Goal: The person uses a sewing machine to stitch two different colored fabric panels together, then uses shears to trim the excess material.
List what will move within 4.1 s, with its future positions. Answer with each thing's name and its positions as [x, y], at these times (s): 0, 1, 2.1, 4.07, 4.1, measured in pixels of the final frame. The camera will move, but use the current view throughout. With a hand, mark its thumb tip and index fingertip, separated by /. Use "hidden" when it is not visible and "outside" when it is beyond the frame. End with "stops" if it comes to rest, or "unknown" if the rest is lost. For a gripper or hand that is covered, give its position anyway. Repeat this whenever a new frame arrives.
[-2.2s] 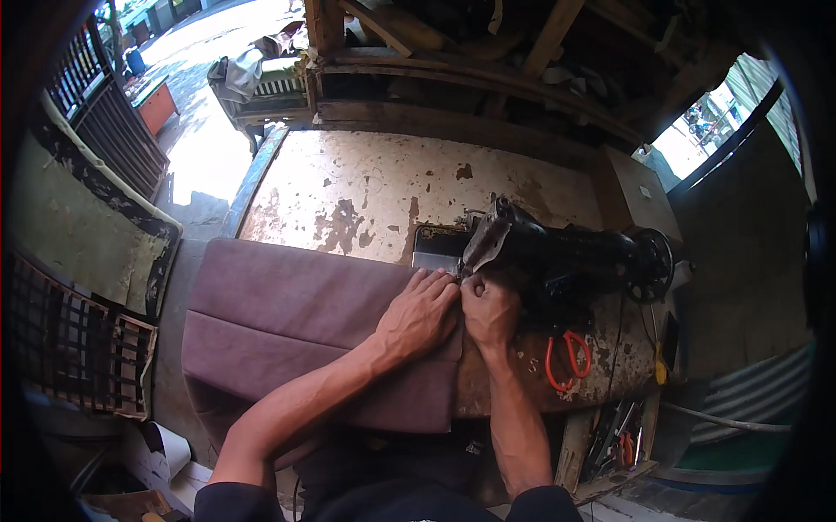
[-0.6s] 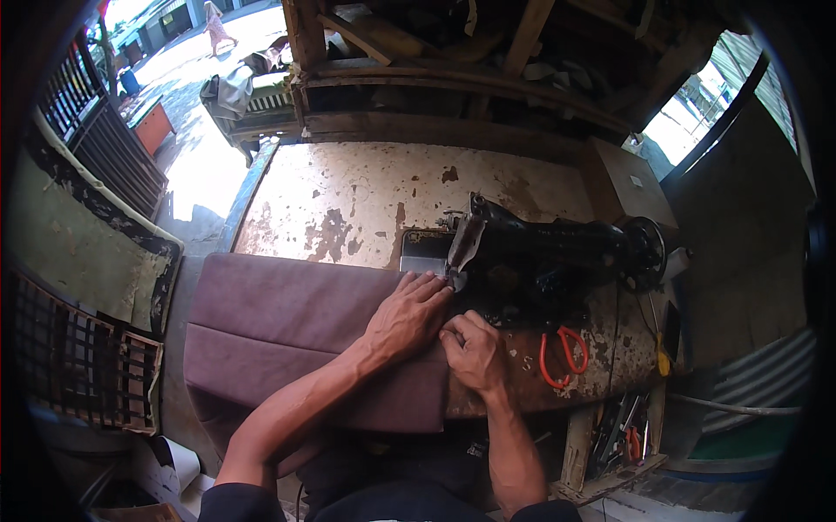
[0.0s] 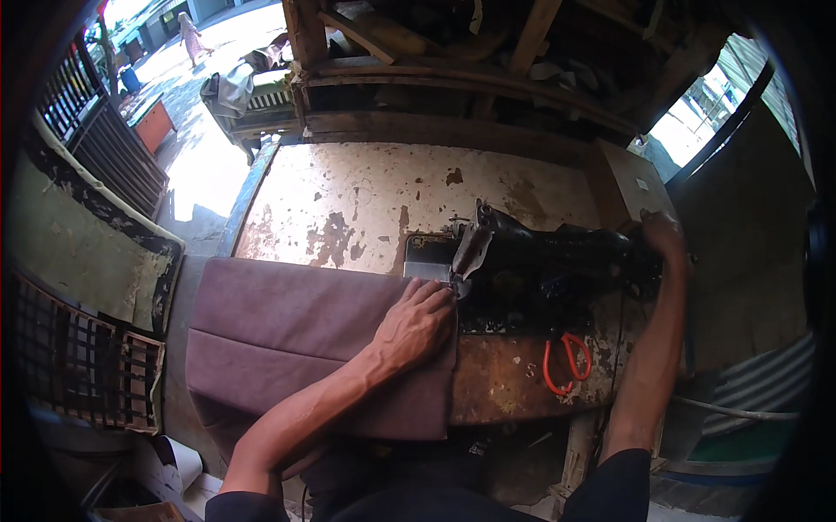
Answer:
left hand: [442, 325]/[452, 301] [435, 324]/[447, 299] [435, 306]/[448, 287] [444, 317]/[434, 262] [444, 316]/[434, 261]
right hand: [644, 210]/[650, 216] [469, 242]/[467, 226] [443, 364]/[446, 361] [455, 321]/[452, 330] [455, 320]/[452, 329]

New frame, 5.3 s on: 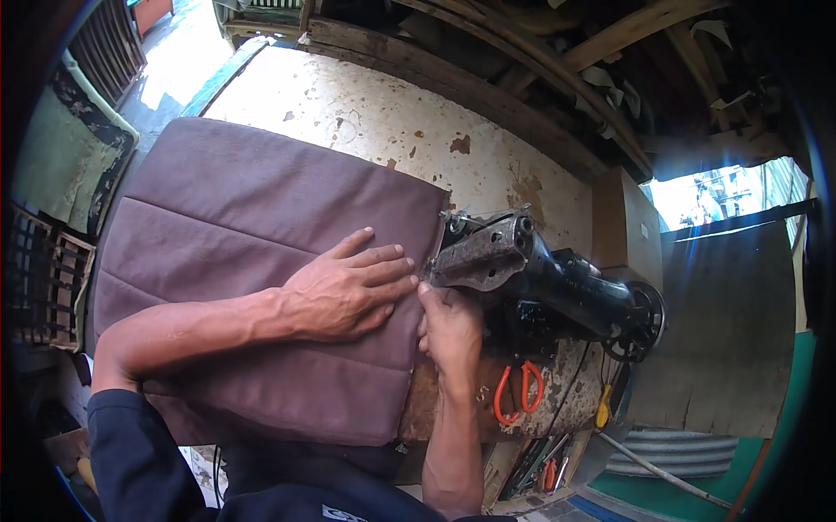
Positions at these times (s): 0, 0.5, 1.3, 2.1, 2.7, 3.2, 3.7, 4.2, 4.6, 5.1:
maroon quilted fabric panel: [268, 271] [269, 277] [279, 279] [284, 271] [288, 261] [288, 252] [284, 250] [262, 253] [212, 270] [227, 276]
orange-handled shears: [520, 376] [520, 376] [520, 376] [520, 376] [520, 376] [520, 376] [520, 376] [520, 376] [505, 377] [406, 391]
left hand: [387, 308]/[409, 281] [373, 314]/[404, 288] [366, 307]/[403, 290] [371, 297]/[402, 289] [382, 295]/[408, 254] [380, 286]/[406, 235] [387, 271]/[411, 221] [195, 178]/[197, 140] [123, 234]/[117, 199] [341, 121]/[330, 94]
right hand: [423, 285]/[417, 306] [410, 301]/[408, 319] [405, 304]/[406, 317] [373, 368]/[394, 339] [384, 364]/[406, 334] [377, 368]/[399, 338] [393, 358]/[409, 332] [498, 222]/[467, 201] [513, 380]/[530, 354] [413, 406]/[413, 378]

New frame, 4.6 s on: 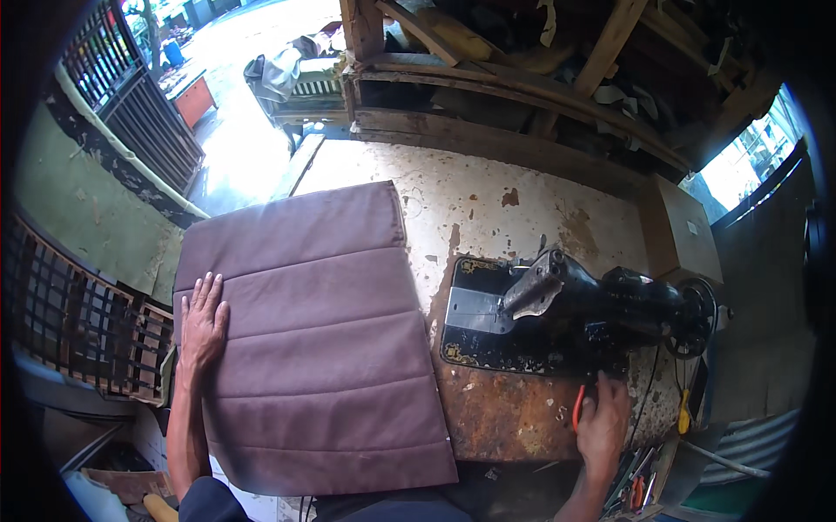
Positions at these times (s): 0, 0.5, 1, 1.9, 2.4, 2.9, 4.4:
maroon quilted fabric panel: [313, 333] [328, 337] [310, 328] [274, 437] [275, 450] [285, 451] [297, 457]
orange-handled shears: [583, 395] [494, 417] [460, 359] [432, 486] [439, 479] [443, 479] [448, 466]
left hand: [227, 304]/[218, 275] [409, 198]/[394, 175] [352, 153]/[346, 162] [237, 290]/[257, 259] [242, 325]/[270, 284] [250, 313]/[275, 276] [275, 337]/[299, 307]
right hand: [591, 398]/[604, 371] [500, 429]/[500, 407] [446, 368]/[450, 355] [392, 506]/[446, 451] [394, 501]/[458, 438] [406, 492]/[450, 456] [410, 486]/[460, 451]

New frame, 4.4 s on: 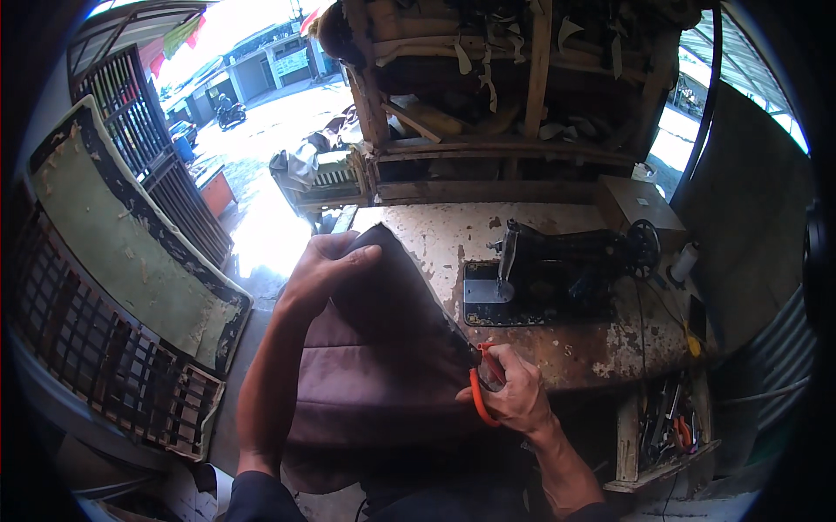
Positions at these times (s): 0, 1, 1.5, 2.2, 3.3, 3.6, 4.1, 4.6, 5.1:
maroon quilted fabric panel: [372, 359] [372, 367] [373, 372] [381, 388] [380, 387] [373, 384] [383, 389] [394, 385] [390, 393]
orange-handled shears: [479, 364] [475, 360] [472, 354] [475, 355] [472, 403] [475, 385] [570, 355] [586, 342] [586, 342]
thin pale fabric offcut: hidden hidden hidden [462, 323] [554, 342] [554, 342] [554, 342] [548, 333] [568, 340]
left hand: [373, 251]/[379, 252] [380, 265]/[386, 266] [392, 289]/[396, 288] [423, 319]/[425, 318] [461, 304]/[467, 300] [461, 307]/[465, 303] [469, 324]/[466, 327] [499, 310]/[495, 304] [511, 322]/[505, 323]
right hand: [456, 395]/[486, 357] [449, 391]/[478, 360] [447, 385]/[472, 354] [451, 383]/[479, 359] [469, 421]/[454, 421] [488, 397]/[449, 406] [562, 363]/[580, 352] [543, 352]/[554, 340] [524, 313]/[530, 303]

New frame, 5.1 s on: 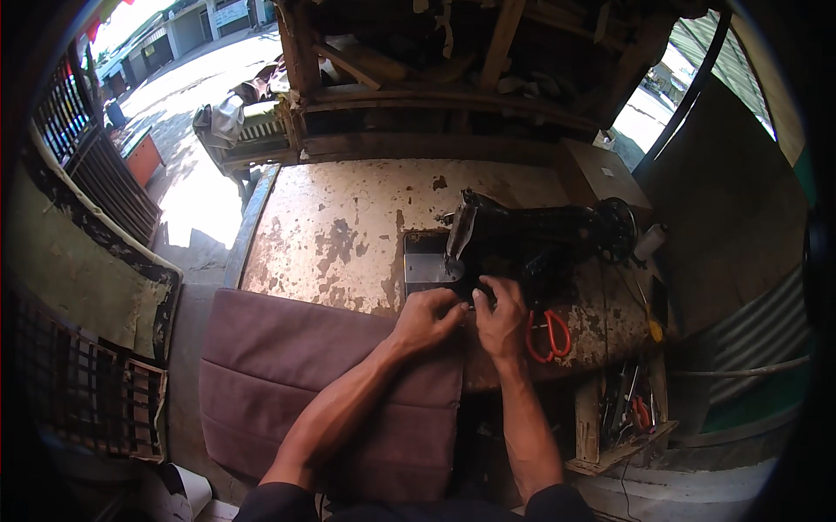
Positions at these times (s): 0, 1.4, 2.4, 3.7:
left hand: [463, 305]/[454, 304] [439, 217]/[435, 213] [456, 313]/[442, 292] [447, 313]/[440, 313]
right hand: [477, 293]/[484, 281] [460, 316]/[454, 308] [462, 305]/[460, 298] [456, 345]/[456, 338]

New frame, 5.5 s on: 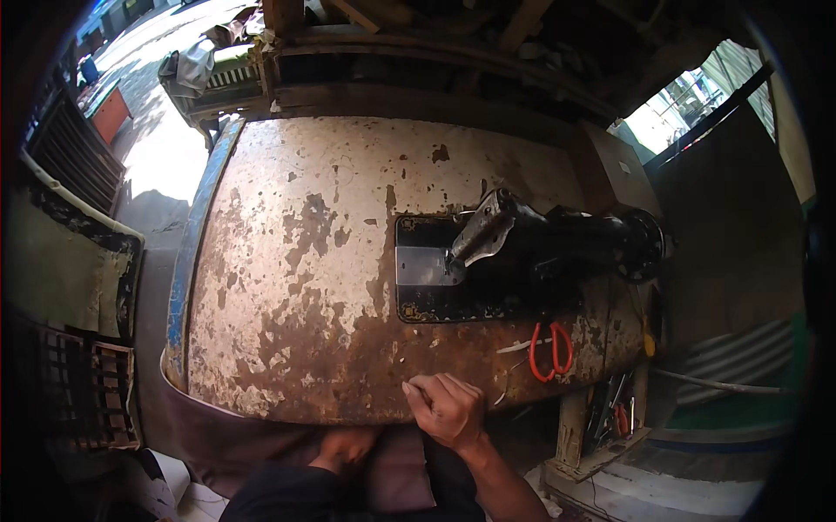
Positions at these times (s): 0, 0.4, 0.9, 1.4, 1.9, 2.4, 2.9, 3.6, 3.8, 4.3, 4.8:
left hand: [388, 420]/[390, 421] [386, 425]/[388, 428] [458, 465]/[456, 464] [433, 399]/[433, 371] [450, 404]/[450, 382] [433, 399]/[436, 379] [437, 471]/[449, 460] [388, 426]/[388, 416] [384, 423]/[385, 413] [380, 415]/[382, 406] [380, 411]/[382, 401]
right hand: [411, 384]/[417, 387] [414, 392]/[422, 394] [452, 369]/[442, 361] [463, 409]/[455, 391] [454, 431]/[451, 417] [466, 448]/[457, 437] [499, 425]/[498, 410] [446, 384]/[449, 375] stops

